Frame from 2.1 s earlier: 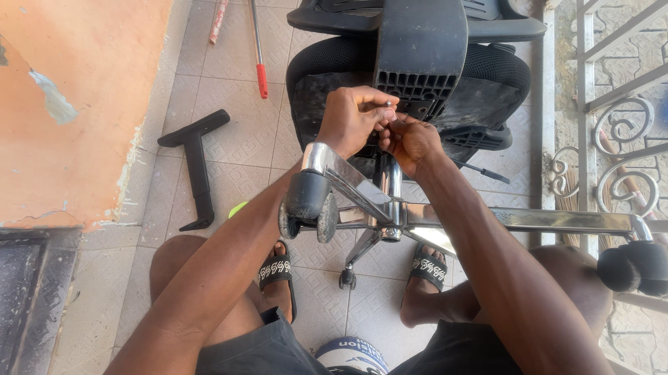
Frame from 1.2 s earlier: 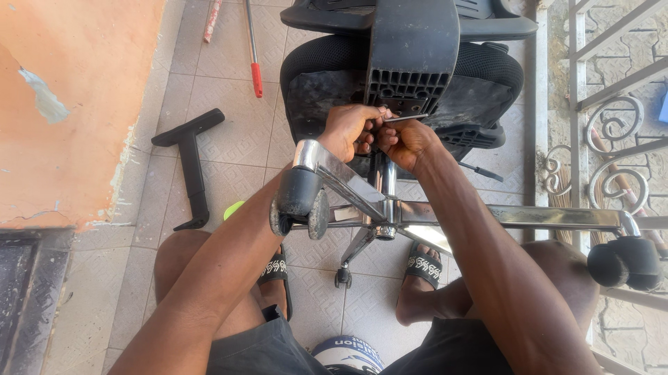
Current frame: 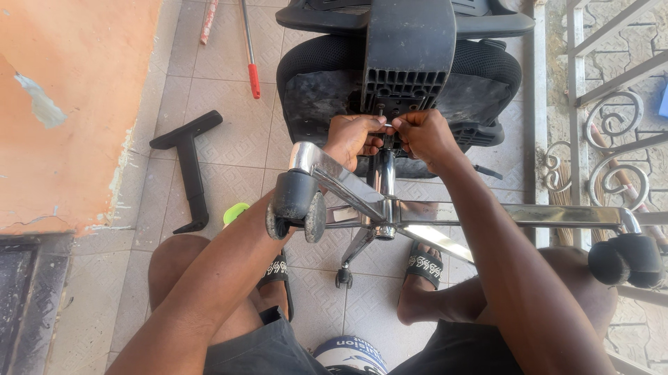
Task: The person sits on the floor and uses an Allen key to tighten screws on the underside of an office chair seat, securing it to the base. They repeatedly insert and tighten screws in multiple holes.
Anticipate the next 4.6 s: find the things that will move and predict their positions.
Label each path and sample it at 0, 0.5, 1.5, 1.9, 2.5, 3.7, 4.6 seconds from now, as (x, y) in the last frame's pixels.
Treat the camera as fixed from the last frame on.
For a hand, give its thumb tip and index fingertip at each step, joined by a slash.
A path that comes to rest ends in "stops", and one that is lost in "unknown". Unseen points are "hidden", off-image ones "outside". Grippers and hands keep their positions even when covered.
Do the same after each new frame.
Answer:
left hand: (383, 120)/(386, 124) (383, 118)/(385, 125) (385, 116)/(384, 118) (383, 117)/(382, 120) (383, 112)/(385, 120) (380, 123)/(363, 76) (366, 118)/(369, 120)
right hand: (392, 120)/(389, 132) (393, 119)/(390, 134) (390, 117)/(384, 132) (389, 118)/(385, 132) (391, 120)/(396, 123) (398, 114)/(396, 114) (387, 123)/(378, 118)

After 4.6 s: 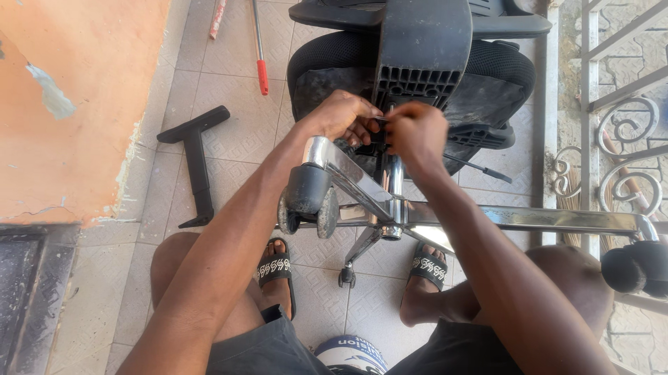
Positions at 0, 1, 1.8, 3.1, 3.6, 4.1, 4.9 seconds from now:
silver Allen key: (384, 118) (390, 128) (387, 117) (391, 124) (391, 125) (389, 121) (388, 131)
left hand: (374, 115)/(377, 117) (383, 114)/(382, 122) (389, 123)/(389, 123) (391, 115)/(394, 123) (395, 115)/(389, 124) (392, 113)/(386, 123) (392, 115)/(382, 126)
right hand: (396, 120)/(386, 115) (401, 127)/(394, 129) (379, 137)/(381, 145) (385, 129)/(386, 136) (386, 130)/(390, 137) (383, 131)/(383, 135) (380, 129)/(390, 139)

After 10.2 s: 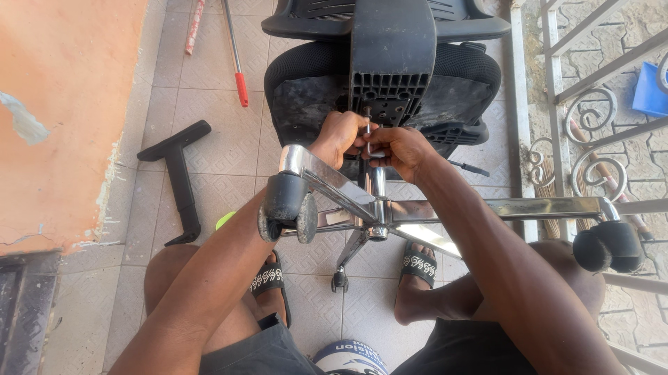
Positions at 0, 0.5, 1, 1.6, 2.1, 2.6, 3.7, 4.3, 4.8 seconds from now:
silver Allen key: (368, 140) (369, 141) (369, 141) (370, 141) (369, 141) (369, 143) (364, 147) (409, 90) (163, 170)
dark metal screw: (367, 110) (369, 111) (368, 111) (369, 111) (368, 110) (368, 111) (363, 110) (282, 124) (165, 194)
left hand: (367, 120)/(372, 131) (367, 123)/(371, 130) (370, 124)/(363, 133) (371, 126)/(366, 135) (369, 123)/(372, 133) (367, 124)/(375, 131) (363, 119)/(366, 126) (284, 135)/(282, 139) (167, 198)/(157, 199)
right hand: (368, 134)/(364, 139) (370, 135)/(363, 144) (363, 140)/(367, 144) (364, 139)/(368, 143) (369, 138)/(367, 141) (371, 138)/(366, 145) (366, 161)/(370, 164) (385, 111)/(395, 153) (150, 186)/(162, 183)

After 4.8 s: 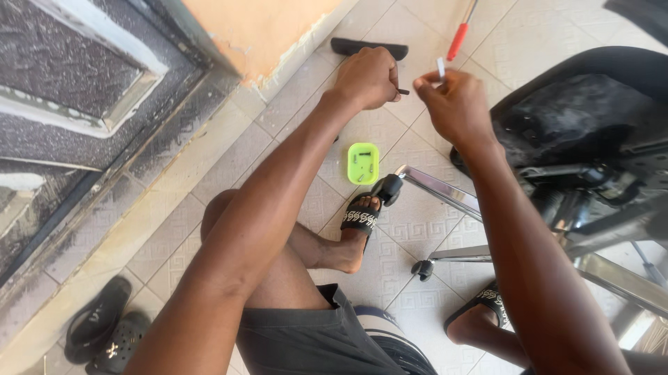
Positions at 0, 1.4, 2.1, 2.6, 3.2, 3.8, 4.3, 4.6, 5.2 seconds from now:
silver Allen key: (440, 71) hidden (524, 280) (666, 188) (609, 188) (612, 180) (605, 172) (628, 182) (645, 183)
left hand: (400, 97)/(392, 91) (387, 99)/(399, 94) outside/(636, 152) (667, 186)/(639, 186) (626, 182)/(609, 187) (613, 172)/(617, 177) (619, 169)/(619, 168) (642, 181)/(649, 177) (619, 180)/(608, 189)
right hand: (419, 77)/(423, 81) (372, 150)/(374, 149) (521, 289)/(514, 262) (664, 194)/(658, 193) (611, 192)/(594, 190) (629, 197)/(604, 203) (617, 184)/(604, 179) (618, 188)/(609, 185) (616, 192)/(618, 186)

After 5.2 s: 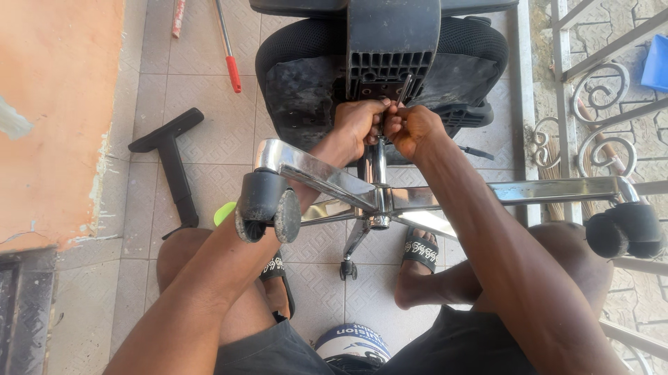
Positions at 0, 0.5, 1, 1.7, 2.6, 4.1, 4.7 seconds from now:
silver Allen key: (404, 90) (409, 102) (394, 113) (395, 110) (403, 106) (383, 110) (381, 107)
right hand: (398, 107)/(393, 103) (405, 98)/(398, 105) (408, 110)/(401, 109) (407, 109)/(398, 109) (401, 99)/(391, 108) (390, 110)/(388, 122) (383, 105)/(378, 122)

